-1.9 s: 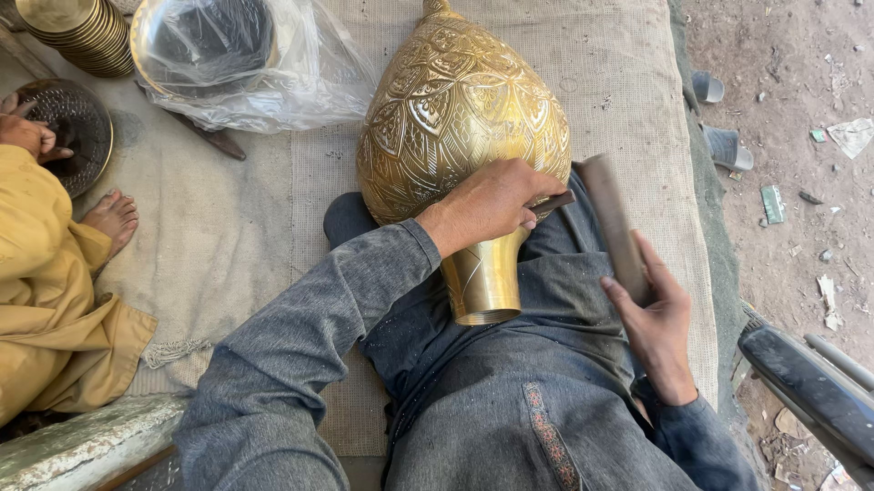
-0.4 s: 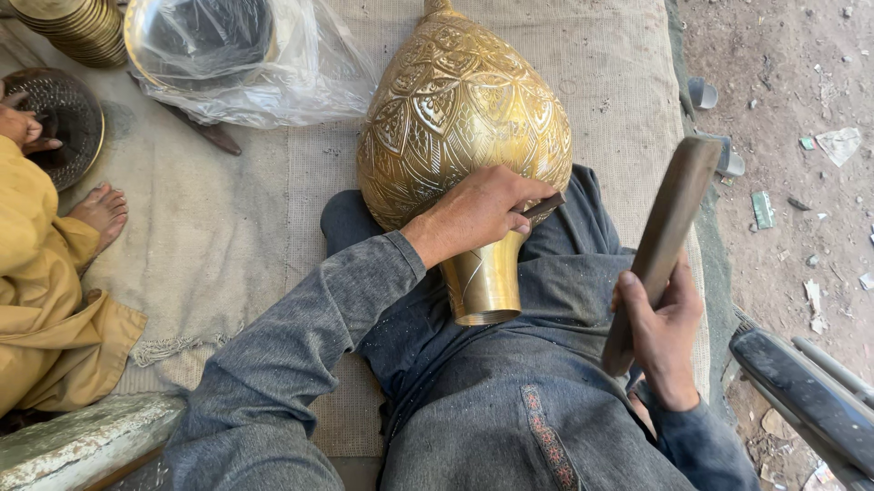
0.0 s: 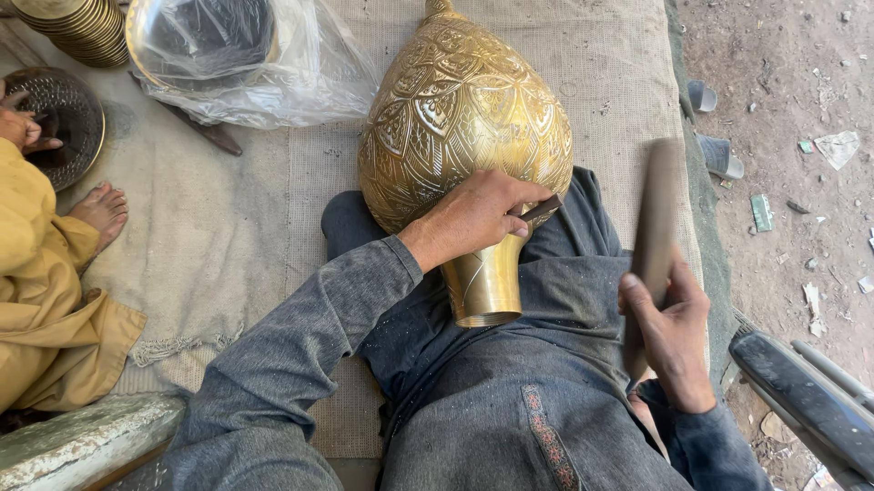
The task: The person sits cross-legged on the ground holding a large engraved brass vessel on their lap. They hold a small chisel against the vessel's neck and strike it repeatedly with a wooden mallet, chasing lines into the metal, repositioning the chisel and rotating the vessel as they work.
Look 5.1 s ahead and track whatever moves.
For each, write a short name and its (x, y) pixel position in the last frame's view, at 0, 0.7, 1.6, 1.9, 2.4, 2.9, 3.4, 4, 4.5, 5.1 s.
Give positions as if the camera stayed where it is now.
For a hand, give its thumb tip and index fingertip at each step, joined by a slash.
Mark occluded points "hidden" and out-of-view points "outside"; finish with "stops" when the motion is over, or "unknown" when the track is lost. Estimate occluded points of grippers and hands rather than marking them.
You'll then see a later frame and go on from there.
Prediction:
small metal chisel: (538, 210) (534, 213) (530, 216) (529, 216) (529, 217) (414, 202) (427, 225) hidden hidden hidden
wooden mallet stick: (653, 256) (624, 238) (618, 236) (617, 236) (630, 237) (626, 240) (603, 163) (531, 160) (519, 155) (528, 165)
left hand: (530, 231)/(554, 194) (527, 233)/(548, 195) (524, 235)/(546, 194) (522, 238)/(543, 198) (522, 236)/(543, 199) (431, 207)/(410, 185) (447, 223)/(419, 211) (440, 228)/(412, 207) (444, 227)/(419, 210) (452, 223)/(429, 210)
right hand: (620, 283)/(650, 243) (610, 288)/(638, 239) (617, 278)/(648, 232) (612, 291)/(633, 233) (624, 289)/(647, 233) (616, 285)/(636, 220) (561, 181)/(507, 145) (442, 199)/(359, 172) (452, 202)/(409, 169) (478, 200)/(446, 174)

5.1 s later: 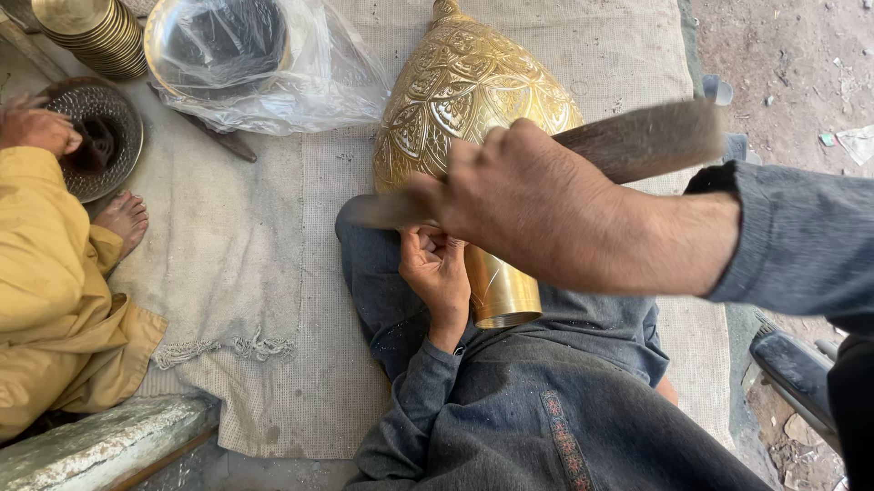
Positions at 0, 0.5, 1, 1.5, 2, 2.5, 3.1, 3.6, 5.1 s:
small metal chisel: hidden (437, 223) (448, 225) (457, 228) (459, 226) (462, 226) (466, 223) (471, 225) (453, 227)
wooden mallet stick: (541, 166) (563, 164) (566, 161) (596, 149) (610, 137) (601, 146) (594, 162) (570, 154) (601, 167)
left hand: (464, 225)/(440, 213) (465, 226)/(447, 219) (471, 226)/(458, 221) (476, 227)/(460, 218) (479, 227)/(460, 213) (484, 231)/(466, 218) (486, 228)/(468, 214) (490, 229)/(471, 212) (468, 224)/(453, 214)
right hand: (490, 202)/(458, 177) (509, 201)/(489, 169) (511, 209)/(460, 168) (531, 200)/(451, 164) (549, 188)/(468, 152) (541, 185)/(458, 160) (546, 174)/(484, 151) (529, 196)/(472, 118) (525, 219)/(453, 180)

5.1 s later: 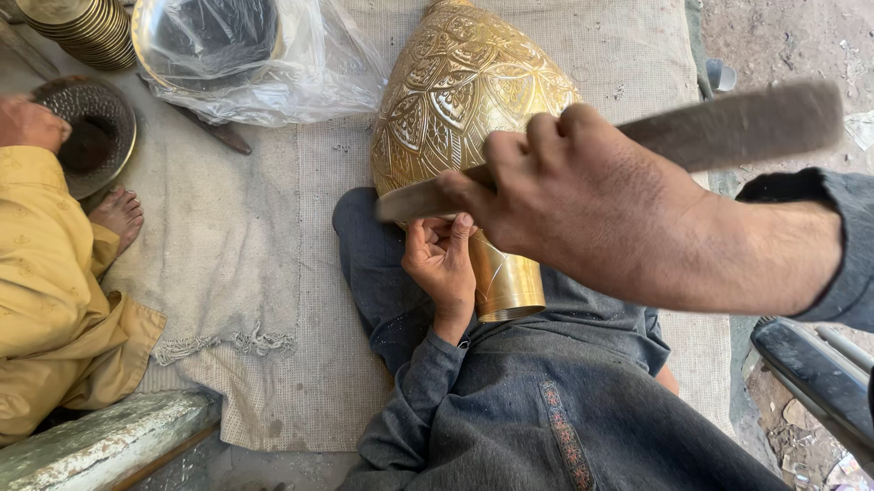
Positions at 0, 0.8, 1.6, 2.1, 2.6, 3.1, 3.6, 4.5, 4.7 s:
small metal chisel: (452, 218) (456, 217) (462, 216) (466, 217) (469, 219) (468, 214) (493, 186) (551, 196) (550, 195)
wooden mallet stick: (604, 155) (545, 172) (634, 160) (636, 158) (639, 163) (593, 159) (629, 222) (669, 230) (683, 234)
left hand: (467, 215)/(452, 205) (469, 215)/(453, 203) (480, 217)/(467, 218) (483, 218)/(468, 204) (488, 220)/(470, 208) (488, 221)/(466, 200) (505, 204)/(501, 163) (541, 215)/(571, 176) (540, 213)/(572, 176)
right hand: (525, 209)/(452, 171) (505, 196)/(423, 169) (582, 194)/(493, 159) (588, 191)/(498, 159) (587, 181)/(507, 147) (549, 211)/(502, 143) (604, 255)/(627, 196) (625, 263)/(653, 224) (628, 258)/(654, 229)

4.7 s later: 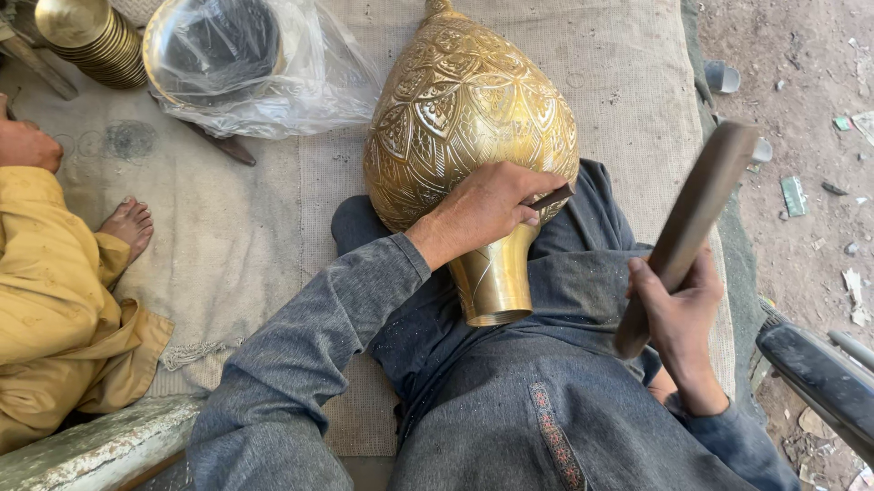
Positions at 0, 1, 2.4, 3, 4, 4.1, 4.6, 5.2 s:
small metal chisel: (548, 200) (544, 205) (538, 210) (531, 214) (475, 201) (472, 208) (470, 216) (508, 201)
wooden mallet stick: (684, 237) (646, 242) (678, 240) (624, 242) (599, 179) (649, 212) (645, 190) (670, 195)
left hand: (538, 218)/(569, 181) (534, 224)/(561, 185) (529, 229)/(554, 188) (520, 234)/(542, 196) (490, 213)/(472, 178) (486, 216)/(464, 184) (487, 217)/(461, 192) (510, 217)/(514, 176)
right hand: (629, 263)/(656, 233) (618, 274)/(647, 234) (627, 267)/(660, 226) (621, 285)/(645, 230) (603, 223)/(586, 156) (601, 229)/(566, 173) (600, 214)/(553, 161) (643, 245)/(663, 163)

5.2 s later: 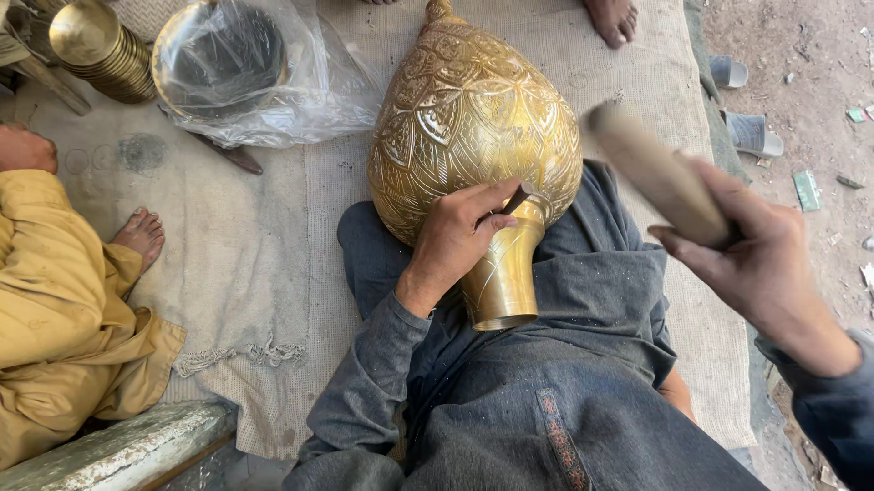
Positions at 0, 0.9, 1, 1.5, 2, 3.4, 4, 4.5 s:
small metal chisel: (513, 203) (469, 205) (470, 211) hidden hidden (518, 203) (526, 212) (493, 206)
wooden mallet stick: (677, 194) (638, 164) (640, 164) (619, 179) (614, 181) (658, 213) (657, 230) (665, 190)
left hand: (516, 219)/(519, 178) (488, 217)/(461, 185) (492, 218)/(464, 193) (490, 219)/(471, 219) (493, 220)/(466, 217) (518, 225)/(525, 184) (520, 231)/(540, 190) (499, 224)/(500, 182)
right hand: (651, 244)/(669, 162) (609, 182)/(546, 137) (601, 194)/(543, 151) (572, 211)/(514, 162) (581, 212)/(528, 159) (640, 244)/(649, 166) (630, 269)/(647, 201) (637, 231)/(663, 153)

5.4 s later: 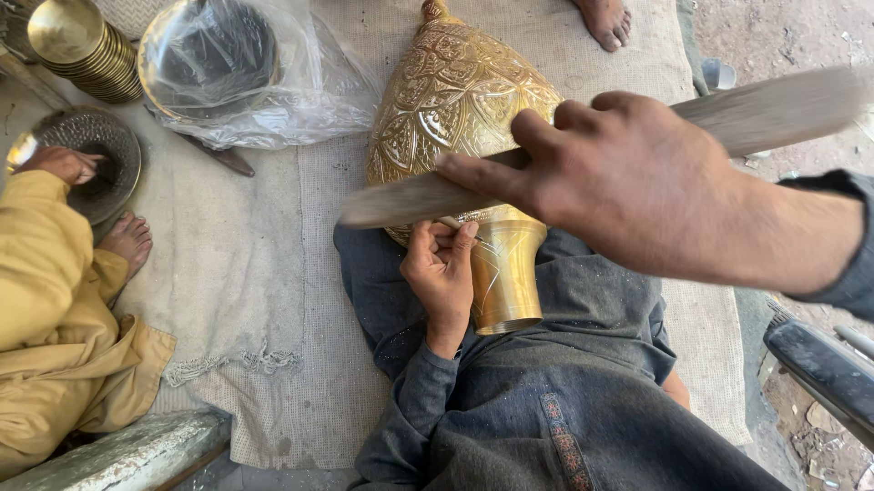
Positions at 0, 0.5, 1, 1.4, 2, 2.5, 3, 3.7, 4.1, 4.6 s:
small metal chisel: (455, 225) (450, 229) (448, 228) (479, 214) (498, 204) (541, 202) (542, 208) (536, 202) (515, 206) (533, 204)
wooden mallet stick: (606, 153) (597, 166) (644, 180) (661, 160) (654, 148) (651, 225) (650, 221) (644, 234) (681, 204) (679, 218)
left hand: (472, 225)/(459, 226) (472, 226)/(459, 225) (469, 230)/(446, 219) (495, 220)/(473, 190) (511, 218)/(498, 179) (539, 222)/(554, 177) (536, 228)/(558, 186) (534, 220)/(548, 173) (523, 225)/(521, 181) (531, 231)/(542, 181)
right hand: (536, 187)/(446, 157) (563, 198)/(475, 171) (562, 196)/(474, 168) (620, 180)/(582, 114) (629, 205)/(624, 115) (647, 255)/(668, 190) (638, 269)/(667, 206) (634, 282)/(658, 216) (637, 244)/(679, 165) (637, 262)/(667, 190)

